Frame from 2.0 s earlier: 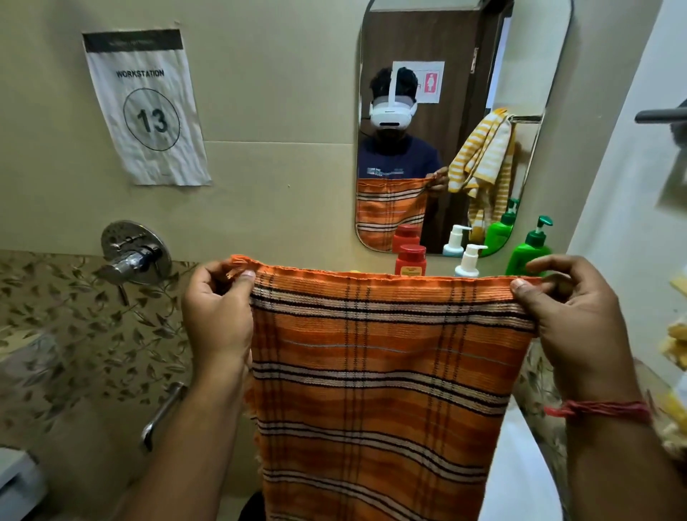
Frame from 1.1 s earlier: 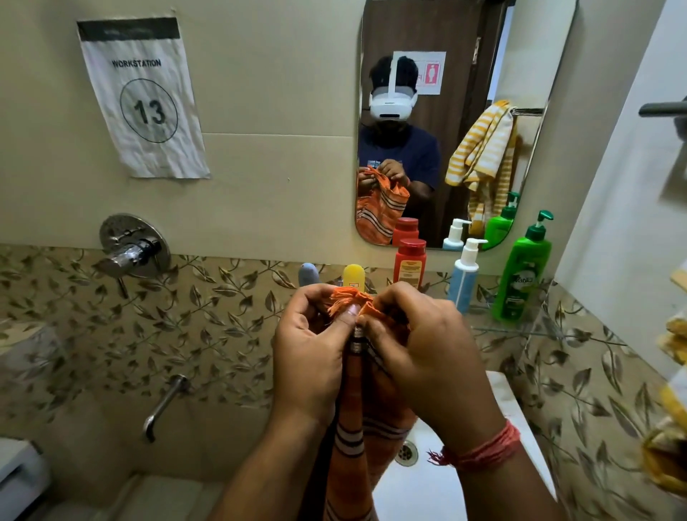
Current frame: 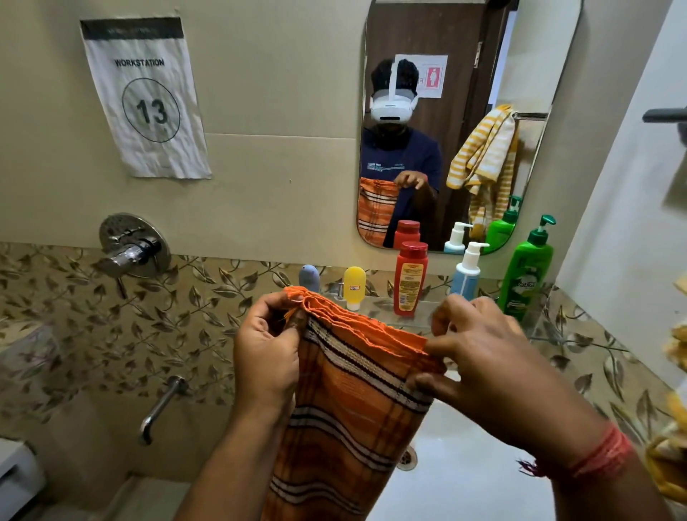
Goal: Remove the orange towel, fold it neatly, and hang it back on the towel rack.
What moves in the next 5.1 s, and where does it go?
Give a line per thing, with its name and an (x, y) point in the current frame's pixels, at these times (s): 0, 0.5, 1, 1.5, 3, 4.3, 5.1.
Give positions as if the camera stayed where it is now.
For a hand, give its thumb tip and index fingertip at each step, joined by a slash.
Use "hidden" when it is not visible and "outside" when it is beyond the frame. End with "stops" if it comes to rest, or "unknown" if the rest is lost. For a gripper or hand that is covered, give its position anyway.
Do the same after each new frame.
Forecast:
orange plaid towel: (343, 414) (389, 401) (392, 383) (391, 357) (394, 411) (623, 182) outside
left hand: (309, 313)/(304, 294) (304, 285)/(299, 268) (351, 324)/(370, 307) (343, 268)/(377, 270) (368, 332)/(354, 287) (575, 61)/(585, 46) outside
right hand: (403, 384)/(406, 363) (442, 293)/(454, 259) (481, 250)/(506, 212) (435, 331)/(426, 305) (456, 339)/(477, 297) outside outside

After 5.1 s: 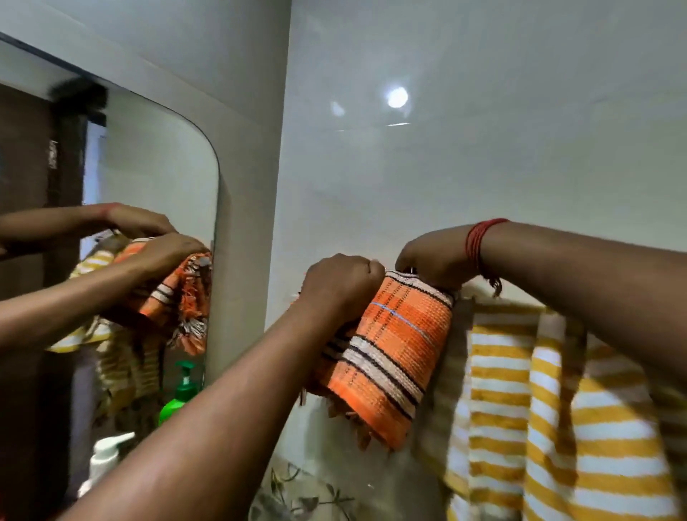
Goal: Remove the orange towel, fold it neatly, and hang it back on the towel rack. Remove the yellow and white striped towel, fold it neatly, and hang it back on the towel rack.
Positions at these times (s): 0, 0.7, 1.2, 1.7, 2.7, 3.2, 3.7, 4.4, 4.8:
orange plaid towel: (384, 352) (377, 360) (383, 364) (408, 373) stops
yellow and white striped towel: (558, 414) (558, 414) (558, 414) (539, 455) outside outside hidden hidden hidden
left hand: (372, 259)/(359, 285) (368, 258)/(362, 281) (412, 281)/(407, 269) (587, 362)/(566, 347) outside unknown
right hand: (422, 284)/(417, 292) (363, 312)/(382, 300) (479, 313)/(496, 259) (587, 378)/(609, 347) outside unknown

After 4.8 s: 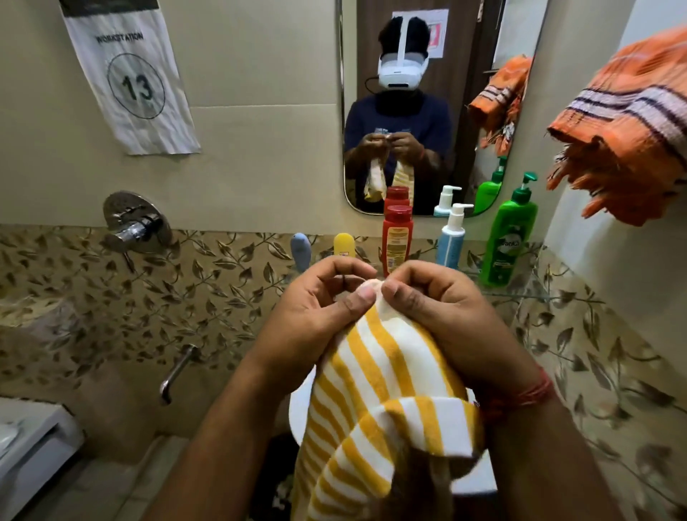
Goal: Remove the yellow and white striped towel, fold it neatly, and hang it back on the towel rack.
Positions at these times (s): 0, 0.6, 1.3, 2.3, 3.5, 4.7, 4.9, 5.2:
yellow and white striped towel: (381, 414) (375, 391) (403, 387) (363, 369) (363, 388) (381, 386) (374, 414) (363, 371)
left hand: (371, 291)/(379, 279) (351, 317)/(363, 300) (365, 266)/(365, 275) (229, 188)/(224, 187) (286, 244)/(285, 263) (281, 251)/(288, 251) (388, 295)/(399, 296) (280, 246)/(285, 256)
right hand: (388, 282)/(382, 298) (402, 284)/(418, 285) (391, 285)/(379, 270) (445, 249)/(440, 264) (421, 291)/(423, 312) (421, 269)/(427, 293) (373, 274)/(382, 293) (450, 252)/(452, 280)

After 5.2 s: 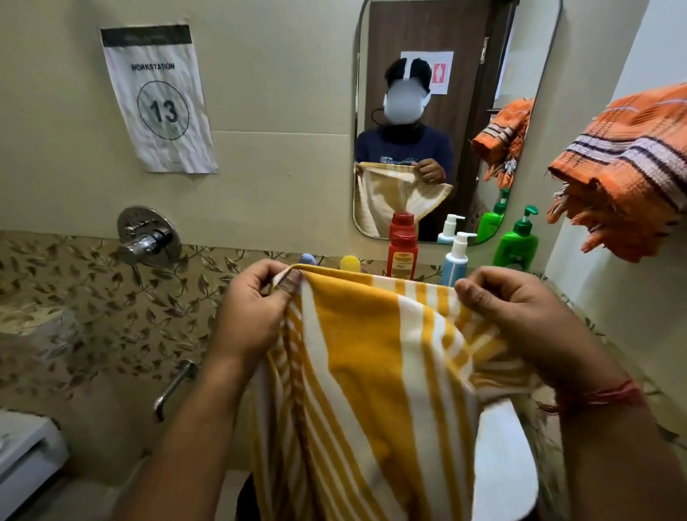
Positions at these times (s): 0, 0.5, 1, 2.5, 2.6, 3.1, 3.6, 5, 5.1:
yellow and white striped towel: (370, 392) (377, 388) (377, 402) (381, 392) (382, 391) (381, 387) (356, 381) (388, 420) (391, 423)
left hand: (297, 266)/(301, 276) (352, 275)/(342, 285) (363, 271)/(373, 255) (364, 272)/(377, 281) (368, 271)/(380, 283) (373, 281)/(378, 274) (305, 241)/(309, 241) (394, 328)/(391, 332) (377, 318)/(377, 326)
right hand: (459, 279)/(460, 306) (440, 284)/(441, 304) (387, 312)/(382, 309) (371, 294)/(380, 308) (375, 296)/(379, 310) (380, 286)/(378, 301) (379, 334)/(381, 357) (402, 307)/(408, 325) (414, 305)/(417, 324)

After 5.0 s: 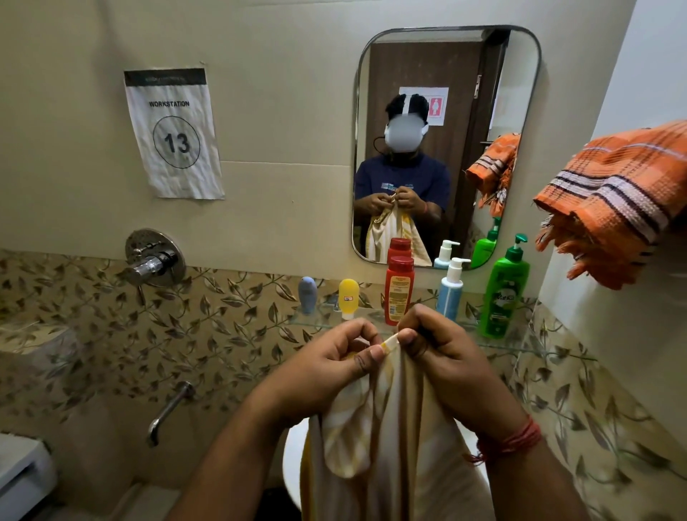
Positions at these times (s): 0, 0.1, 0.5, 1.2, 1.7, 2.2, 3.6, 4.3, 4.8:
yellow and white striped towel: (381, 440) (384, 444) (350, 448) (365, 468) (324, 485) (280, 475) (337, 439) (339, 449) (292, 413)
left hand: (388, 350)/(386, 355) (372, 341)/(372, 349) (280, 289)/(281, 314) (300, 365)/(315, 350) (326, 361)/(346, 352) (289, 367)/(302, 359) (320, 290)/(324, 291) (322, 273)/(328, 278) (255, 257)/(257, 261)
right hand: (395, 331)/(401, 348) (406, 329)/(409, 347) (423, 384)/(442, 392) (416, 396)/(425, 386) (346, 371)/(339, 360) (299, 369)/(292, 365) (359, 410)/(359, 431) (322, 387)/(324, 377) (319, 388)/(323, 403)

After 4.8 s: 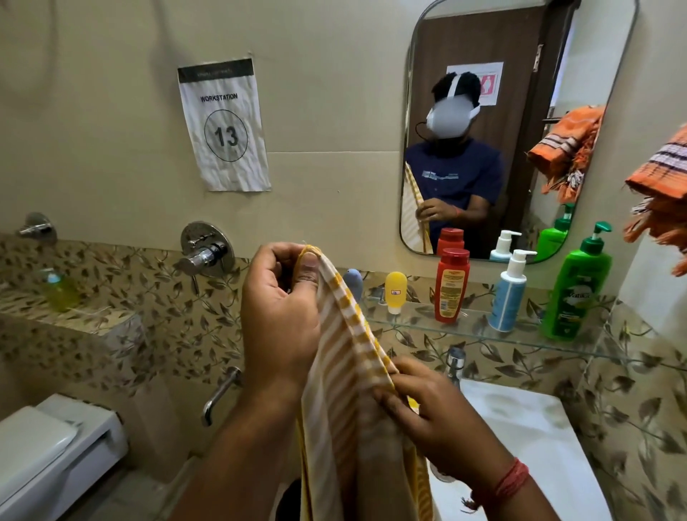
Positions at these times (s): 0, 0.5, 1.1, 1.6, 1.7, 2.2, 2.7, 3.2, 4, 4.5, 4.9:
yellow and white striped towel: (349, 414) (317, 390) (344, 411) (402, 441) (405, 441) (404, 458) (367, 470) (312, 478) (252, 445) (313, 467) outside
left hand: (310, 249)/(313, 252) (283, 231)/(283, 234) (319, 275)/(314, 257) (413, 340)/(409, 342) (415, 327)/(412, 332) (422, 331)/(421, 334) (375, 347)/(373, 351) (317, 369)/(316, 371) (254, 298)/(252, 300) (266, 309)/(266, 309) (368, 374)/(360, 339)
right hand: (376, 388)/(378, 403) (359, 387)/(367, 400) (396, 363)/(398, 345) (414, 367)/(422, 335) (428, 380)/(428, 337) (430, 375)/(428, 354) (390, 382)/(381, 390) (330, 428)/(333, 445) (299, 451)/(300, 476) (391, 432)/(382, 446) (441, 433)/(450, 453)

